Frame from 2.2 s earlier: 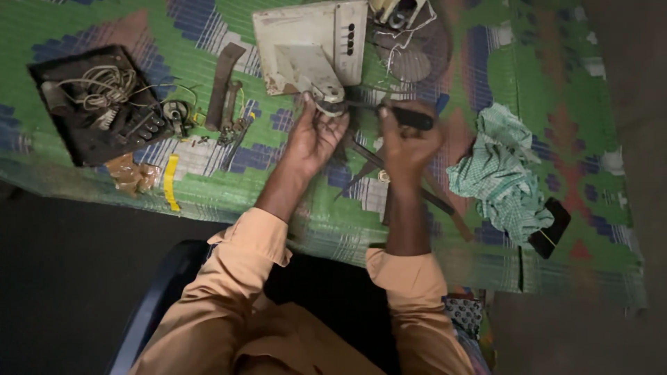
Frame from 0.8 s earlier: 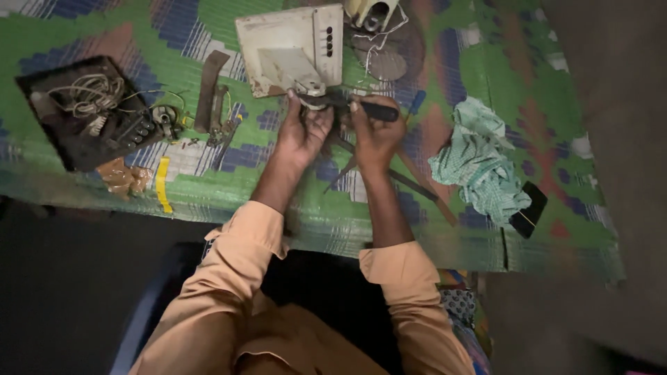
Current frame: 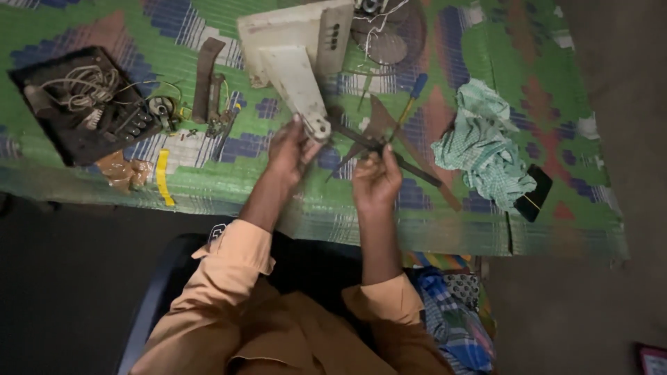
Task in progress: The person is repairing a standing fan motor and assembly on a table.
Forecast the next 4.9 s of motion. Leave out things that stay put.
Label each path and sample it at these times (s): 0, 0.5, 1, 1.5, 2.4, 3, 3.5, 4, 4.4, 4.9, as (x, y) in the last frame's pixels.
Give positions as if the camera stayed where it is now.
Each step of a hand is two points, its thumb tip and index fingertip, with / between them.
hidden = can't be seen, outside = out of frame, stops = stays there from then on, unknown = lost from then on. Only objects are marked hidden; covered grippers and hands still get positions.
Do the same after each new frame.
white fan base stand: (294, 57) (298, 82) stops
black-handled screwdriver: (365, 142) (351, 156) (336, 156) (334, 158) (337, 154) (331, 157) stops
left hand: (297, 116)/(307, 114) (293, 149)/(292, 138) (298, 159)/(295, 149) (290, 152)/(288, 148) (186, 131)/(183, 135) (71, 148)/(43, 134) (95, 157)/(89, 146) (83, 159)/(97, 176) (87, 166)/(98, 182) (113, 177)/(101, 161)
right hand: (390, 149)/(386, 148) (373, 160)/(369, 156) (352, 159)/(355, 152) (346, 160)/(348, 155) (360, 155)/(358, 152) (355, 157)/(352, 153) stops

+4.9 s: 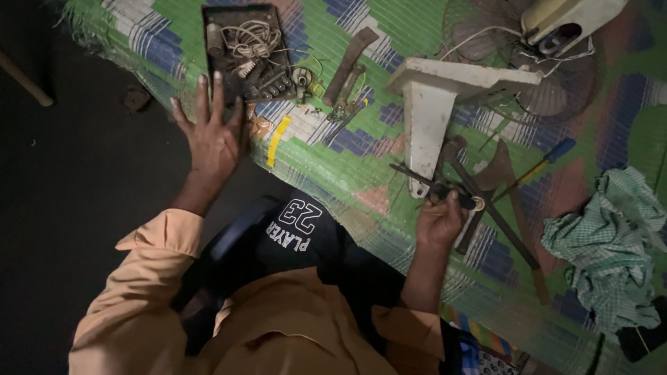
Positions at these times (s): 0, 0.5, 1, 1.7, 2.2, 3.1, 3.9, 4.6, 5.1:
white fan base stand: (439, 98) (439, 98) (439, 98) (439, 98) (439, 98) (439, 98) (451, 113) (467, 86) (472, 124)
black-handled screwdriver: (431, 185) (431, 185) (433, 186) (431, 186) (430, 185) (433, 191) (482, 230) (490, 232) (489, 232)
left hand: (242, 121)/(239, 104) (243, 137)/(245, 122) (261, 138)/(226, 98) (238, 113)/(221, 110) (241, 118)/(232, 103) (251, 128)/(244, 119) (443, 180)/(447, 179) (459, 155)/(482, 130) (525, 102)/(530, 67)
right hand: (455, 193)/(454, 190) (455, 194)/(456, 190) (456, 193)/(455, 190) (455, 195)/(455, 191) (453, 194)/(451, 191) (452, 199)/(461, 193) (496, 242)/(479, 250) (500, 245)/(502, 237) (494, 241)/(490, 241)

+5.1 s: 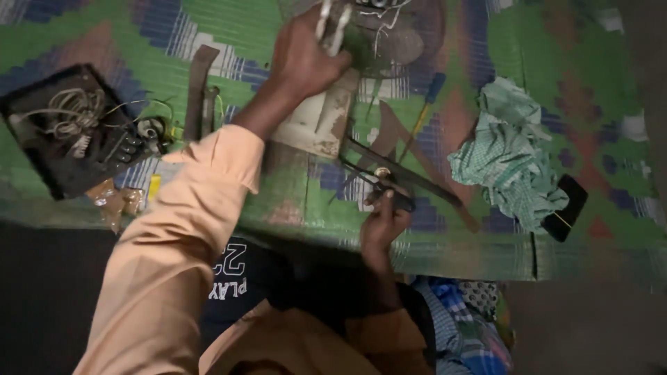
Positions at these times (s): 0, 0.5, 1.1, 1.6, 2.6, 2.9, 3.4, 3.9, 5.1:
white fan base stand: (316, 94) (307, 93) (296, 107) (303, 118) (278, 113) (280, 105) (291, 106) (314, 107) (304, 126)
black-handled screwdriver: (381, 185) (386, 187) (383, 184) (388, 188) (295, 142) (311, 105) (328, 60) outside (390, 199)
left hand: (346, 54)/(334, 18) (306, 93)/(292, 58) (298, 156)/(275, 128) (276, 154)/(262, 131) (258, 175)/(240, 150) (276, 154)/(260, 119) (293, 132)/(280, 95) (326, 89)/(314, 51) (340, 118)/(324, 85)
right hand: (388, 192)/(386, 192) (402, 195)/(393, 186) (398, 190)/(395, 191) (401, 194)/(399, 195) (291, 154)/(301, 120) (300, 122)/(317, 85) (318, 78)/(330, 39) outside (380, 197)/(406, 193)

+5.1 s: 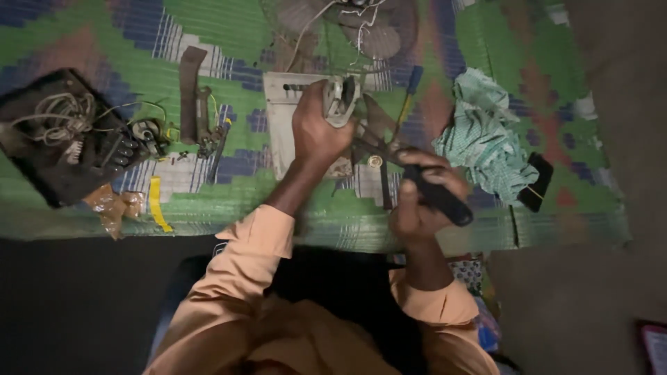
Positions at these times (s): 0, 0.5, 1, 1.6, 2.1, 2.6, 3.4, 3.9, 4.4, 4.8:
black-handled screwdriver: (417, 179) (422, 129) (429, 112) (422, 94) (428, 92) (424, 83) (382, 56) (388, 50) (379, 64) (396, 84)
left hand: (348, 113)/(333, 82) (346, 112)/(328, 83) (348, 112)/(327, 80) (349, 113)/(330, 80) (350, 115)/(332, 79) (349, 112)/(330, 77) (349, 113)/(330, 77) (348, 115)/(325, 75) stops
right hand: (408, 178)/(431, 172) (409, 133)/(422, 121) (410, 121)/(424, 109) (400, 106)/(419, 94) (403, 103)/(423, 92) (400, 97)/(420, 85) (359, 84)/(377, 68) (368, 81)/(377, 58) (364, 96)/(373, 77) (366, 104)/(383, 83)

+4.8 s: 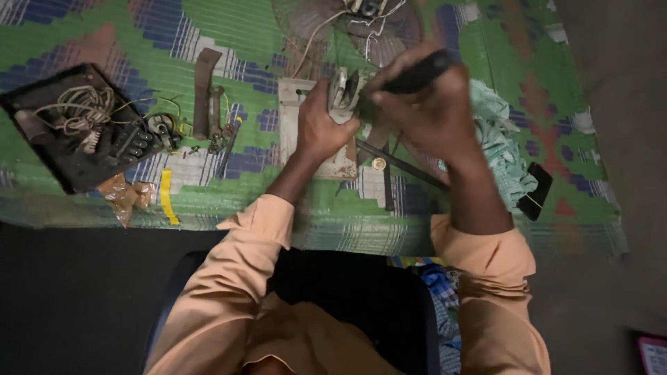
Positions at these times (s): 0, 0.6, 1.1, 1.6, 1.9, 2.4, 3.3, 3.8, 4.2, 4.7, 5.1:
black-handled screwdriver: (401, 81) (380, 31) (373, 42) (365, 33) (363, 37) (356, 43) (367, 44) (353, 129) (352, 125) (352, 133) (360, 46)
left hand: (356, 115)/(333, 82) (352, 116)/(335, 80) (352, 111)/(338, 75) (350, 111)/(334, 67) (347, 111)/(333, 70) (352, 112)/(338, 77) stops
right hand: (374, 99)/(389, 80) (363, 44)/(370, 23) (356, 54)/(367, 36) (350, 45)/(360, 24) (348, 69)/(353, 45) (346, 63)/(357, 52) (349, 72)/(355, 61) (344, 120)/(348, 109) (341, 112)/(348, 100) (349, 124)/(348, 108) (351, 71)/(357, 56)

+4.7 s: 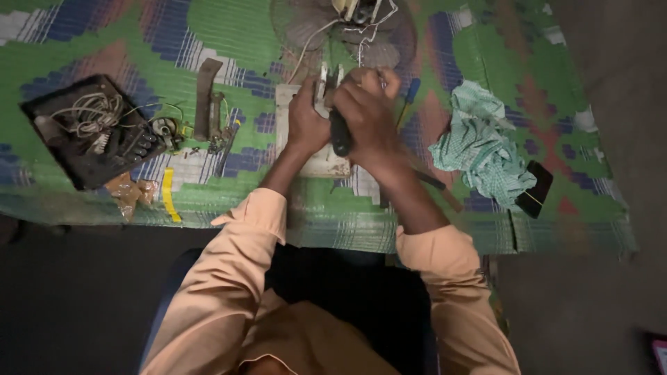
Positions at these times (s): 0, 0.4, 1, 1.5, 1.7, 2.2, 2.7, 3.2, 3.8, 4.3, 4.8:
black-handled screwdriver: (338, 123) (344, 38) (353, 38) (351, 41) (349, 42) (347, 38) (349, 21) (337, 28) (351, 31) (376, 37) (358, 34)
right hand: (335, 114)/(333, 98) (336, 63)/(342, 48) (340, 66)/(345, 52) (337, 68)/(345, 56) (339, 68)/(347, 53) (333, 75)/(338, 59) (344, 57)/outside (342, 37)/outside (362, 35)/(359, 6) outside outside

